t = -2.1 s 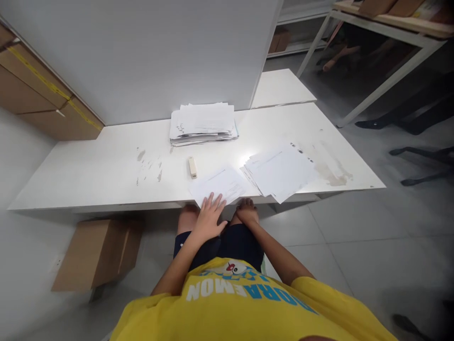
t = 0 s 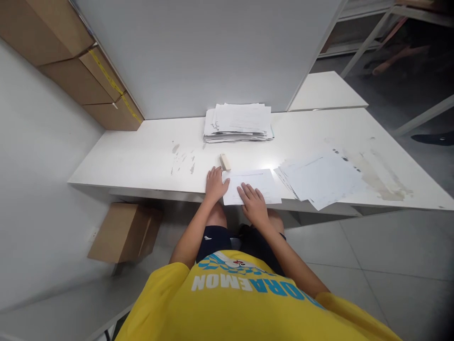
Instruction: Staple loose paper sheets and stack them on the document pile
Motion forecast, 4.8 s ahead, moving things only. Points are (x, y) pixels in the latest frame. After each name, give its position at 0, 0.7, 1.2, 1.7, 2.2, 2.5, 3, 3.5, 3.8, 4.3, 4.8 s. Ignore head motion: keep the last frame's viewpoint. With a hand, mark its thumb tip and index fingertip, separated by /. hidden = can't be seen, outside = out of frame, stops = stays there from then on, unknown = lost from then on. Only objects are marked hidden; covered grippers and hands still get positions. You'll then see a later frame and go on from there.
white paper sheets: (251, 187) (248, 181) (247, 177) (249, 180) (249, 178) (248, 177) (249, 173) (247, 170) stops
right hand: (245, 203)/(237, 186) (249, 200)/(236, 185) (244, 197)/(235, 182) (244, 200)/(236, 184) (243, 199)/(236, 182) (238, 197)/(236, 179) (229, 196)/(233, 172) (226, 188)/(230, 171) (227, 186)/(229, 171) (230, 182)/(227, 168) (233, 181)/(228, 168)

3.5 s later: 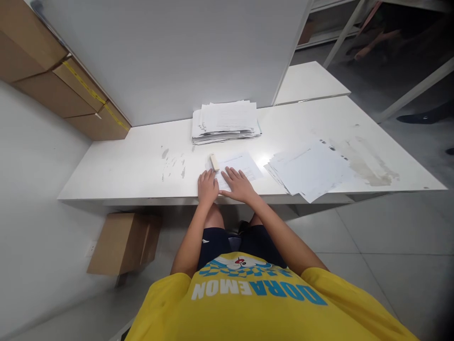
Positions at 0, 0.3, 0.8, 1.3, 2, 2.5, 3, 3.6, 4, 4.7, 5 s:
white paper sheets: (237, 170) (237, 169) (238, 169) (239, 169) (241, 170) (251, 182) (241, 148) (232, 115) stops
white paper sheets: (313, 170) (313, 170) (313, 170) (313, 170) (313, 170) (313, 170) (313, 170) (313, 170) (313, 170) (302, 161) (278, 166)
right hand: (219, 190)/(222, 172) (219, 188)/(220, 172) (222, 184)/(218, 170) (225, 182)/(219, 169) (224, 181)/(220, 167) (240, 195)/(232, 183) unknown

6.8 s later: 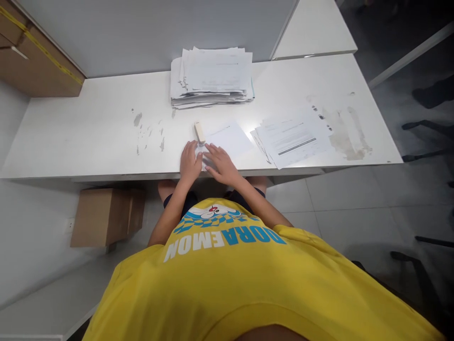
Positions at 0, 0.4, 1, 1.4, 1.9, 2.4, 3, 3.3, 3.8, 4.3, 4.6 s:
white paper sheets: (226, 143) (225, 139) (225, 138) (225, 137) (216, 154) (239, 68) (218, 62) (217, 70) stops
printed paper sheets with dark stripe: (293, 137) (293, 137) (293, 137) (293, 137) (293, 137) (293, 137) (286, 143) (291, 146) (226, 150) (226, 158) (224, 162)
left hand: (202, 152)/(199, 141) (201, 152)/(200, 141) (202, 151)/(197, 138) (201, 153)/(195, 138) (201, 178)/(207, 176) (207, 56)/(209, 54) (197, 41)/(190, 29) (200, 129)/(199, 119) (193, 142)/(196, 131) (195, 148)/(198, 141) (193, 153)/(200, 145)
right hand: (204, 167)/(199, 151) (204, 157)/(200, 140) (206, 155)/(199, 141) (205, 154)/(199, 141) (237, 153)/(239, 133) (268, 162)/(273, 149) (281, 167)/(282, 156) (280, 162)/(275, 161) (228, 168)/(224, 167) (224, 176)/(221, 178) (220, 181)/(219, 164)

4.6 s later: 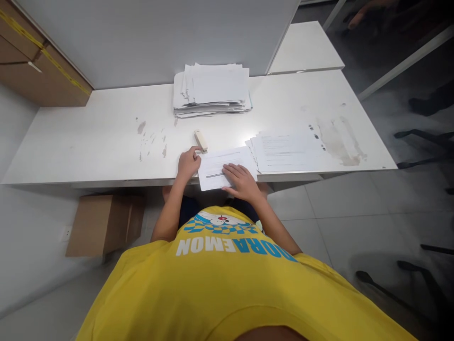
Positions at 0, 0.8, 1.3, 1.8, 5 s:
printed paper sheets with dark stripe: (226, 168) (222, 154) (221, 154) (224, 159) (215, 88)
left hand: (195, 159)/(202, 152) (201, 153)/(201, 142) (206, 151)/(209, 143) (204, 159)/(210, 148) unknown
right hand: (222, 187)/(221, 170) (218, 166)/(214, 155) (214, 170)/(213, 152) (218, 179)/(212, 164) unknown

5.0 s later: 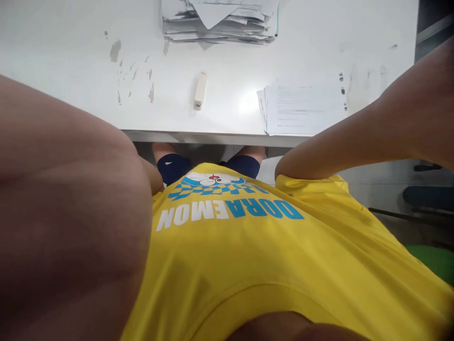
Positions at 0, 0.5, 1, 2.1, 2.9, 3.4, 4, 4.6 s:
small cream stapler: (200, 90) (200, 90) (200, 90) (192, 91) (194, 87) (194, 84) (194, 84) (192, 81)
printed white paper sheets: (307, 107) (307, 107) (307, 107) (289, 102) (237, 113) (227, 112) (231, 116) (229, 111)

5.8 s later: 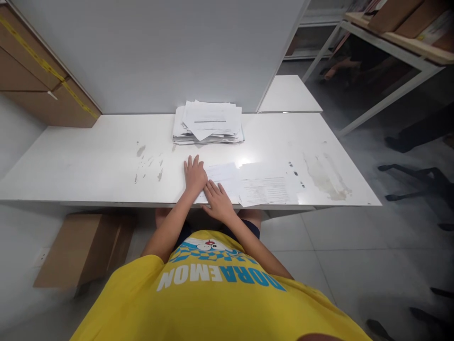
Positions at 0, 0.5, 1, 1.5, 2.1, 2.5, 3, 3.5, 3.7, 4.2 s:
printed white paper sheets: (216, 182) (230, 176) (218, 98) (218, 118) stops
printed white paper sheets: (265, 185) (265, 185) (265, 185) (265, 185) (271, 183) (265, 185) (268, 175) (218, 200) (217, 198) (218, 193)
left hand: (202, 170)/(206, 165) (179, 161)/(180, 156) (187, 160)/(186, 156) (188, 158)/(189, 155) (182, 158)/(186, 156) (180, 156)/(187, 157) (183, 156)/(188, 158) (196, 160)/(193, 151) (193, 159)/(194, 153) (201, 166)/(204, 163)
right hand: (202, 204)/(202, 185) (235, 188)/(226, 176) (210, 122)/(205, 111) (229, 167)/(226, 150) (257, 197)/(257, 182) (251, 201)/(254, 181) (282, 187)/(278, 171) (220, 214)/(206, 200) (217, 213)/(204, 195) (204, 205)/(202, 186)

